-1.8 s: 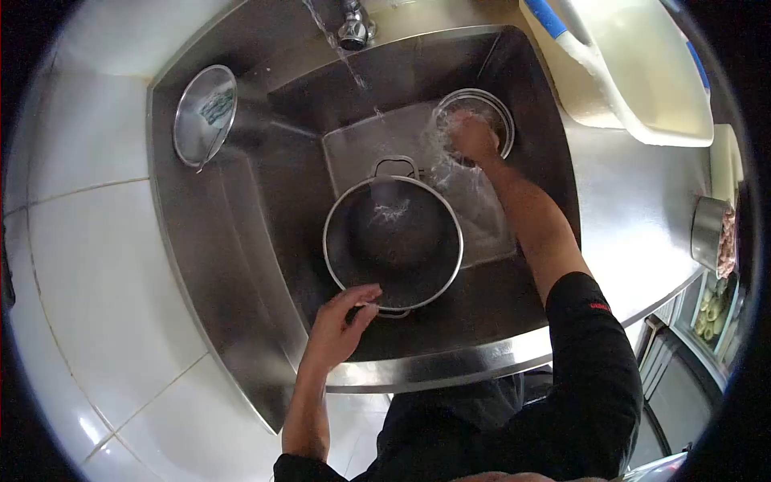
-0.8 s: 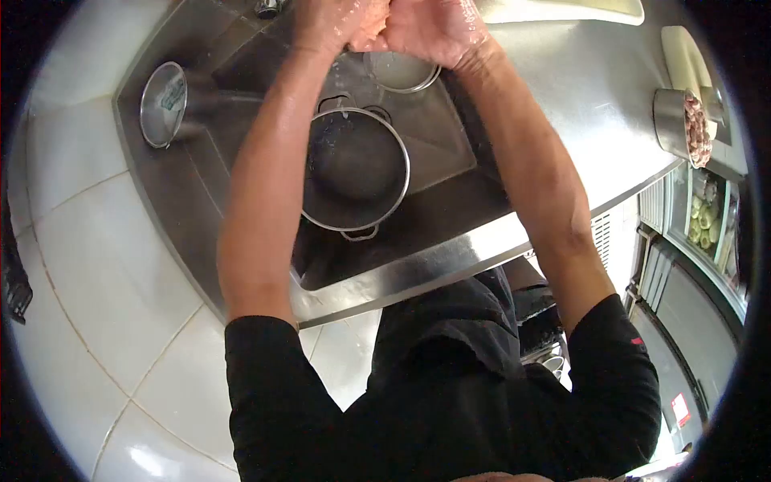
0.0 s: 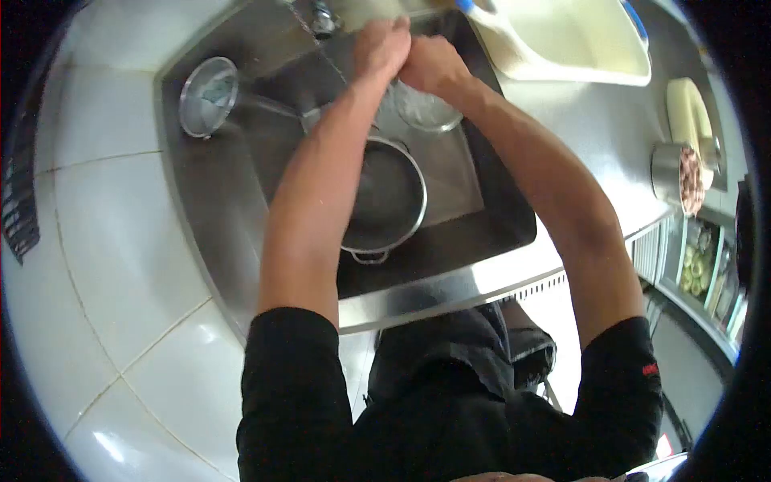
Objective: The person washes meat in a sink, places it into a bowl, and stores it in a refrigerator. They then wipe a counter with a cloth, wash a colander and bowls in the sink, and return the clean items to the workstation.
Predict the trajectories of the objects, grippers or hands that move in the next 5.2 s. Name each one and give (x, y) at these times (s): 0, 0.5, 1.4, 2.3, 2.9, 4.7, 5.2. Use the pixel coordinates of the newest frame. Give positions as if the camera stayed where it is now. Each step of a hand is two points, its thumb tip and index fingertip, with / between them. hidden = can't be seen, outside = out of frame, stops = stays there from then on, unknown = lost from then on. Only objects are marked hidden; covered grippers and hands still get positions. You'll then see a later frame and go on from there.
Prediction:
pink cloth: (401, 29) (301, 108) (342, 99) (312, 66) (478, 153) (613, 330) (565, 345)
left hand: (407, 21)/(392, 32) (278, 104)/(272, 99) (366, 103)/(350, 70) (293, 93)/(279, 79) (498, 125)/(498, 123) (297, 39)/(315, 29) (357, 84)/(338, 86)
right hand: (399, 66)/(406, 60) (314, 20)/(315, 30) (333, 90)/(343, 80) (325, 35)/(312, 42) (458, 171)/(462, 170) (630, 332)/(619, 318) (574, 347)/(564, 344)

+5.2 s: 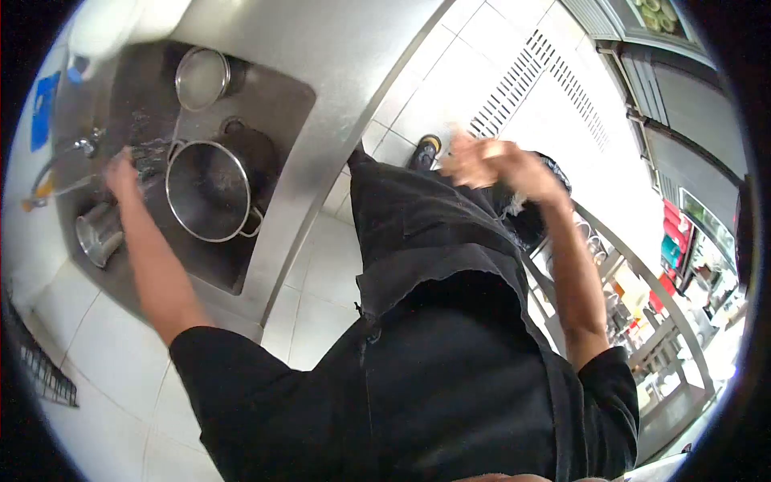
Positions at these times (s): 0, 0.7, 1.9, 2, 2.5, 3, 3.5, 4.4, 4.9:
pink cloth: (472, 163) (501, 169) hidden hidden hidden hidden hidden outside outside
left hand: (125, 147)/(125, 157) (255, 202)/(232, 194) unknown
right hand: (486, 157)/(473, 162) (505, 175)/(500, 175) unknown

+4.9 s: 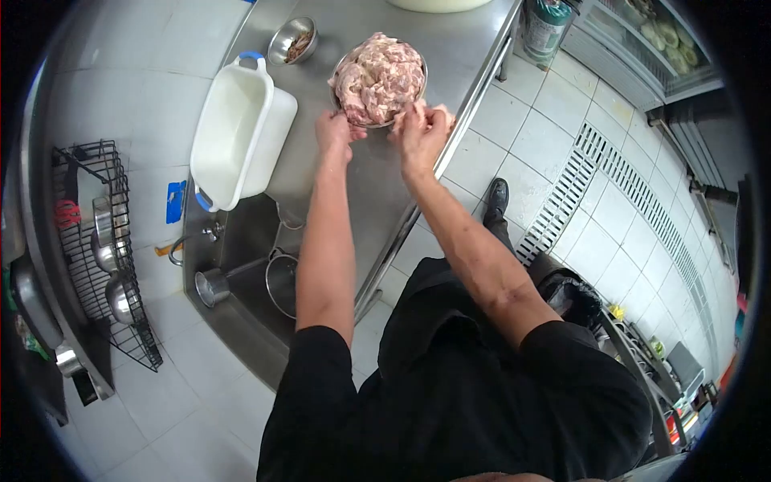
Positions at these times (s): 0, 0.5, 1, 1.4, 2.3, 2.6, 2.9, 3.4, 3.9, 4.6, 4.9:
pink cloth: (431, 123) (443, 125) (421, 83) (417, 71) (425, 90) (426, 94) (422, 90) (422, 78) (407, 55) (427, 77) (415, 156)
steel container of raw meat: (378, 82) (370, 98) (369, 100) (371, 101) (374, 102) (373, 101) (374, 101) (374, 99) (373, 99) (376, 98) (383, 101)
left hand: (348, 111)/(351, 112) (321, 124)/(326, 127) (321, 96)/(327, 87) (324, 95)/(328, 87) (326, 90)/(329, 83) (327, 90)/(329, 84) (327, 90)/(330, 84) (328, 88)/(332, 83) (326, 91)/(330, 86) (326, 92)/(333, 87) (340, 128)/(347, 131)
right hand: (409, 108)/(417, 116) (461, 113)/(456, 109) (415, 61)/(424, 74) (404, 55)/(414, 66) (411, 67)/(416, 67) (411, 68)/(416, 70) (412, 70)/(416, 70) (383, 46)/(387, 53) (406, 69)/(400, 72) (432, 90)/(424, 96) (399, 167)/(393, 162)

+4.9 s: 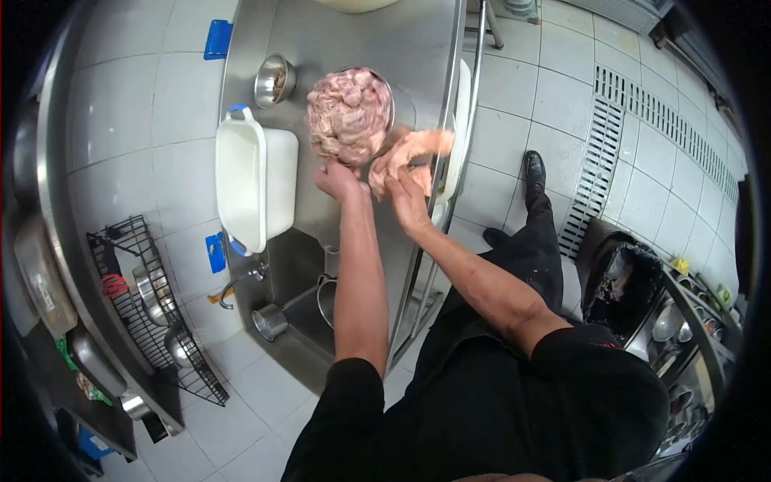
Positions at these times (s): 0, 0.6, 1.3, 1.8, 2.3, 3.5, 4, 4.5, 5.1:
pink cloth: (406, 159) (403, 116) (380, 135) (397, 160) (397, 118) (373, 310) (357, 368) (293, 327) (274, 290)
steel container of raw meat: (351, 116) (343, 121) (322, 135) (326, 142) (335, 149) (353, 160) stops
left hand: (327, 154)/(335, 154) (303, 133)/(310, 128) (322, 180)/(329, 178) (328, 186)/(331, 185) (298, 169)/(304, 172) (382, 355)/(389, 346) (362, 367)/(353, 373) (286, 327)/(287, 325) (256, 294)/(263, 280)
right hand: (392, 175)/(386, 172) (375, 72)/(370, 80) (371, 115)/(372, 111) (373, 170)/(373, 183) (369, 117)/(363, 113) (387, 333)/(374, 334) (327, 358)/(338, 358) (255, 277)/(259, 276) (273, 289)/(279, 284)

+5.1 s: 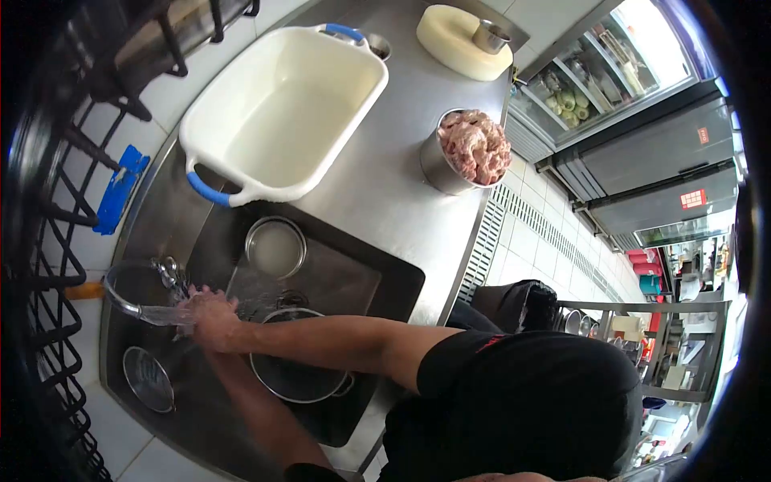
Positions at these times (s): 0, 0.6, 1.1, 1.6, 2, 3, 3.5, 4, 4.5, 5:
pink cloth: (202, 307) (186, 310) (202, 330) (193, 333) (262, 317) (565, 227) (592, 172) (580, 100) (507, 38) outside
chrome faucet handle: (170, 271) (170, 271) (170, 271) (170, 271) (170, 271) (183, 270) (244, 252) stops
left hand: (179, 302)/(190, 280) (173, 304)/(181, 280) (173, 308)/(181, 292) (176, 287)/(183, 292) (247, 294)/(247, 292) (196, 270)/(170, 268) (470, 94)/(454, 83) (484, 28)/(472, 29) (441, 18)/(426, 14) (450, 20)/(436, 13)
right hand: (191, 307)/(198, 303) (175, 294)/(189, 294) (200, 330)/(202, 338) (215, 336)/(213, 325) (268, 326)/(268, 315) (591, 216)/(584, 219) (614, 167)/(602, 162) (604, 87)/(589, 86) (513, 34)/(506, 33) outside

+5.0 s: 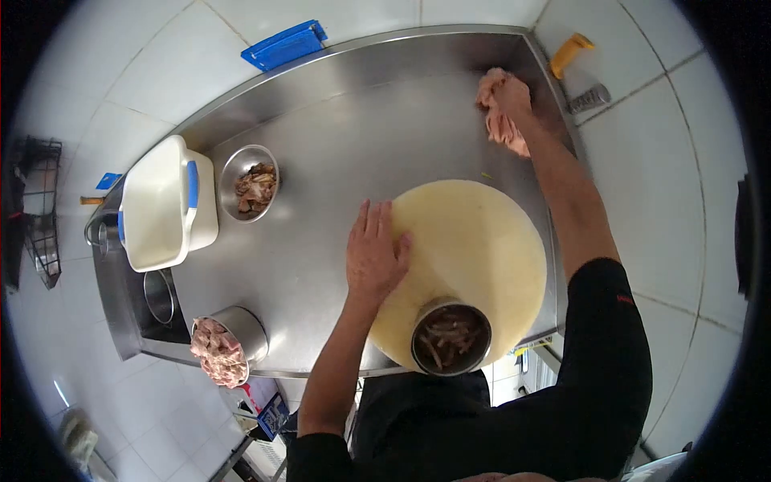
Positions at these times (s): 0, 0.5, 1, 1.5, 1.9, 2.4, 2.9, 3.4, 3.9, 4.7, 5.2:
pink cloth: (500, 111) (369, 120) (360, 183) (272, 338) (260, 396) (260, 396) (260, 396) hidden hidden hidden hidden
steel container of raw meat: (228, 345) (228, 345) (228, 345) (228, 345) (223, 343) (234, 316) (220, 392) outside outside outside outside
left hand: (406, 234)/(386, 203) (404, 236)/(381, 206) (297, 362)/(290, 353) (221, 387)/(223, 379) (218, 377)/(221, 373) (226, 363)/(228, 351) (221, 441)/(211, 428) outside outside unknown
right hand: (497, 83)/(494, 85) (373, 130)/(357, 128) (356, 160)/(349, 151) (303, 333)/(295, 319) (216, 326)/(228, 317) (220, 324)/(221, 313) (196, 378)/(200, 363) outside outside outside outside

